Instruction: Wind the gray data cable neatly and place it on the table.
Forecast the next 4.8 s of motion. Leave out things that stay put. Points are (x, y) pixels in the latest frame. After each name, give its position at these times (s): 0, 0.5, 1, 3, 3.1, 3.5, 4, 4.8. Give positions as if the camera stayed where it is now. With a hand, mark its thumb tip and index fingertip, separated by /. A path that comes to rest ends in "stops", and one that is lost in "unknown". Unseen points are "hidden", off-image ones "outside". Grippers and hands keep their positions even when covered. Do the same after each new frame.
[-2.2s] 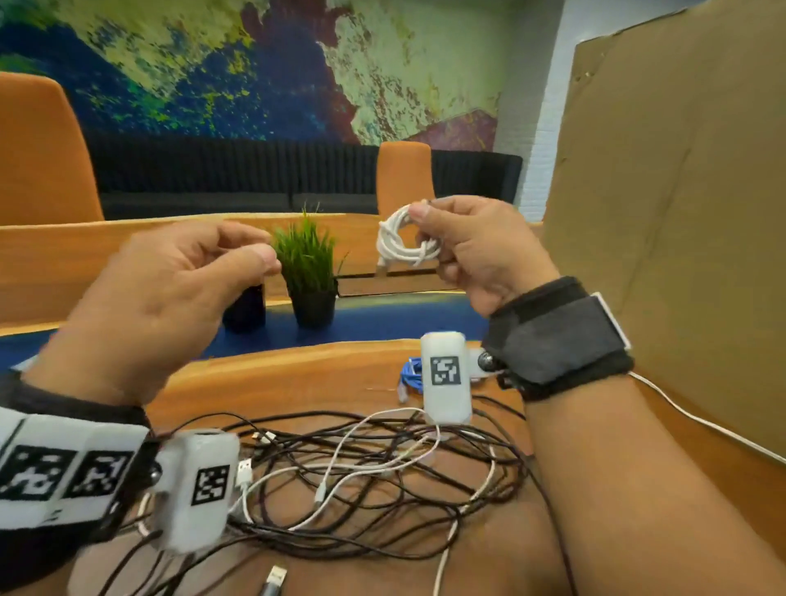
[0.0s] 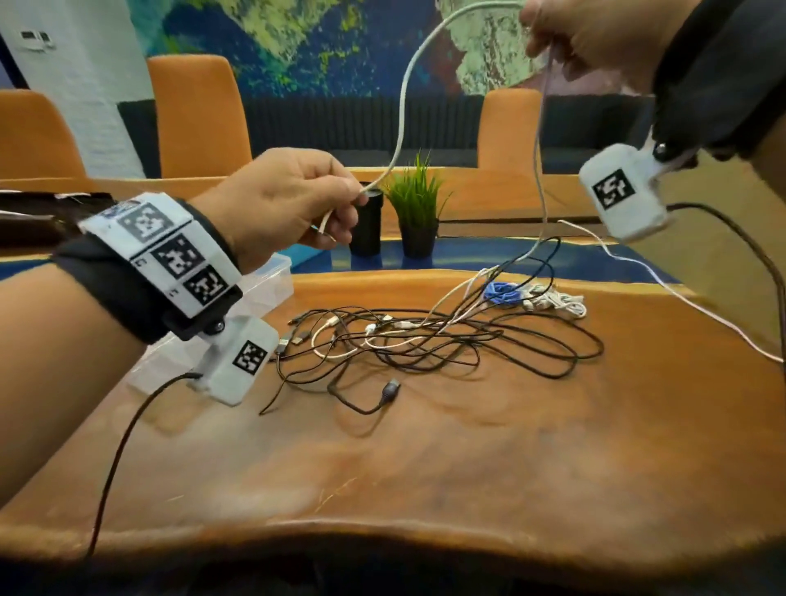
gray data cable: (485, 6) (462, 107) (449, 19) (481, 51) (484, 86) outside (383, 87) (432, 246)

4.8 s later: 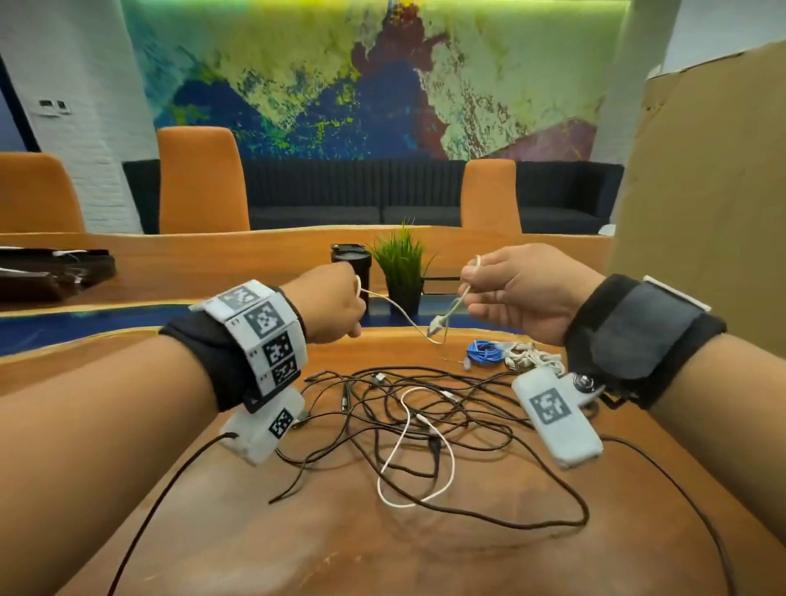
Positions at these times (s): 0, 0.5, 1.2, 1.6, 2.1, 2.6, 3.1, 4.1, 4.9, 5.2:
gray data cable: (411, 317) (435, 184) (420, 137) (390, 160) (380, 88) (390, 124) (374, 157) (373, 201) (368, 223) (345, 228)
left hand: (359, 300)/(354, 308) (419, 184)/(424, 222) (342, 122)/(354, 125) (399, 164)/(396, 193) (358, 77)/(368, 96) (382, 138)/(404, 163) (372, 164)/(378, 191) (360, 192)/(385, 226) (352, 227)/(368, 261) (330, 209)/(344, 234)
right hand: (464, 271)/(460, 273) (437, 145)/(430, 161) (430, 175)/(416, 190) (384, 206)/(408, 224) (417, 117)/(406, 140) (417, 89)/(414, 98) (390, 173)/(409, 192) (425, 133)/(430, 153) (413, 188)/(400, 211) (482, 113)/(459, 123)

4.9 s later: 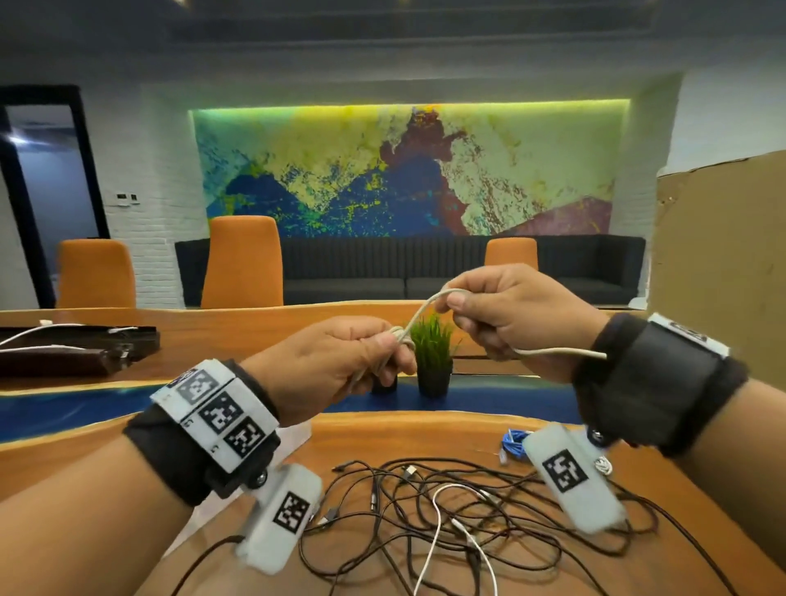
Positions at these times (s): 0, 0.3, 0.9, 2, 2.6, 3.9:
gray data cable: (408, 329) (384, 330) (425, 362) (406, 345) (426, 352) (411, 338)
left hand: (394, 335)/(408, 366) (371, 311)/(383, 335) (421, 321)/(425, 340) (396, 337)/(395, 334) (413, 344)/(415, 338) (401, 332)/(400, 330)
right hand: (449, 297)/(437, 317) (510, 233)/(489, 239) (423, 339)/(412, 333) (452, 352)/(437, 352) (492, 320)/(481, 314) (431, 382)/(421, 358)

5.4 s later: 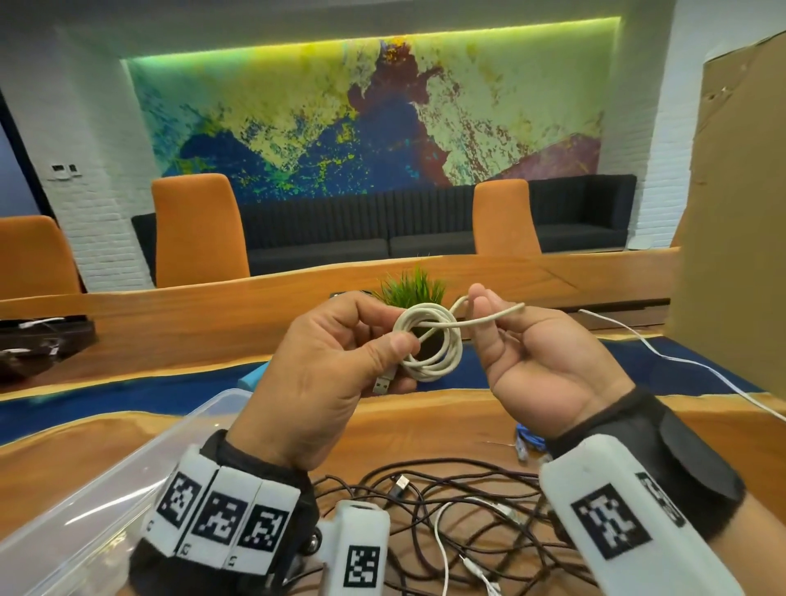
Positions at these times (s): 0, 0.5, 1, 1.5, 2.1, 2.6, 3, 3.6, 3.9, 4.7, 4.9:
gray data cable: (427, 342) (422, 326) (426, 326) (298, 307) (405, 346) (382, 334) (397, 344) (431, 368) (415, 377) (421, 384) (421, 384)
left hand: (407, 345)/(414, 329) (401, 325)/(403, 309) (401, 325)/(408, 309) (293, 304)/(292, 298) (389, 321)/(399, 317) (371, 310)/(375, 309) (391, 327)/(393, 319) (427, 360)/(437, 350) (416, 369)/(413, 356) (405, 363)/(416, 354) (410, 363)/(416, 357)
right hand: (485, 295)/(471, 289) (441, 321)/(416, 313) (411, 344)/(398, 340) (423, 355)/(395, 377) (446, 328)/(436, 353) (422, 353)/(399, 351) (413, 354)/(398, 331) (438, 354)/(428, 370) (449, 339)/(426, 363) (430, 354)/(416, 366) (434, 356)/(415, 367)

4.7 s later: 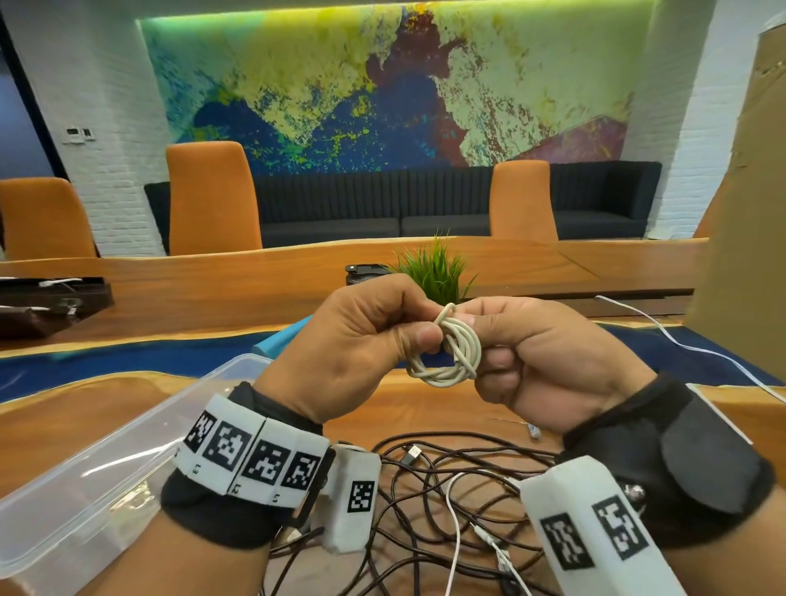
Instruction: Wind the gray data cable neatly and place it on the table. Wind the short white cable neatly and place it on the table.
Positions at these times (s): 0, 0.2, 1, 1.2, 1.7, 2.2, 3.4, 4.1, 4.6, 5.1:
gray data cable: (446, 350) (446, 351) (447, 330) (445, 318) (451, 329) (649, 310) hidden hidden hidden hidden
short white cable: (467, 522) (467, 522) (467, 522) (467, 522) (467, 522) (467, 522) outside (438, 364) (493, 185) (421, 281)
left hand: (431, 329)/(443, 321) (436, 329)/(441, 324) (435, 313)/(465, 296) (431, 300)/(455, 298) (444, 305)/(461, 295) (484, 370)/(492, 339) (377, 559)/(409, 533) (362, 306)/(367, 279) (412, 213)/(461, 246) (414, 208)/(453, 215)
right hand: (457, 322)/(442, 332) (461, 323)/(440, 334) (476, 286)/(438, 330) (431, 339)/(427, 312) (454, 316)/(450, 313) (676, 311)/(667, 306) (463, 511)/(452, 518) (496, 207)/(479, 211) (562, 176)/(530, 177) (441, 362)/(443, 393)

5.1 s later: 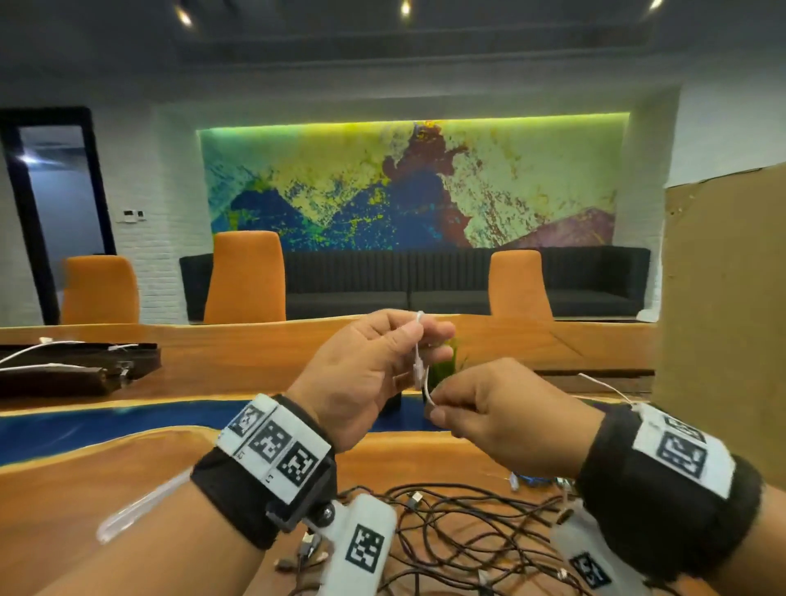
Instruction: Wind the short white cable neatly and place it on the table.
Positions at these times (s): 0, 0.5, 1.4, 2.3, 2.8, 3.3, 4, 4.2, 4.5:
short white cable: (422, 362) (423, 373) (435, 359) (443, 358) (445, 384) (434, 369) (415, 360) (423, 365) (436, 369)
left hand: (418, 328)/(438, 331) (418, 353)/(442, 363) (424, 358)/(434, 368) (424, 357)/(439, 369) (430, 365)/(440, 382) (423, 352)/(433, 367) (400, 354)/(411, 362) (406, 364)/(415, 369) (419, 361)/(428, 366)
right hand: (431, 408)/(433, 427) (440, 401)/(437, 413) (452, 351)/(436, 343) (450, 367)/(430, 362) (452, 376)/(447, 383) (445, 363)/(429, 374) (500, 357)/(495, 363) (478, 364)/(471, 362) (449, 370)/(434, 363)

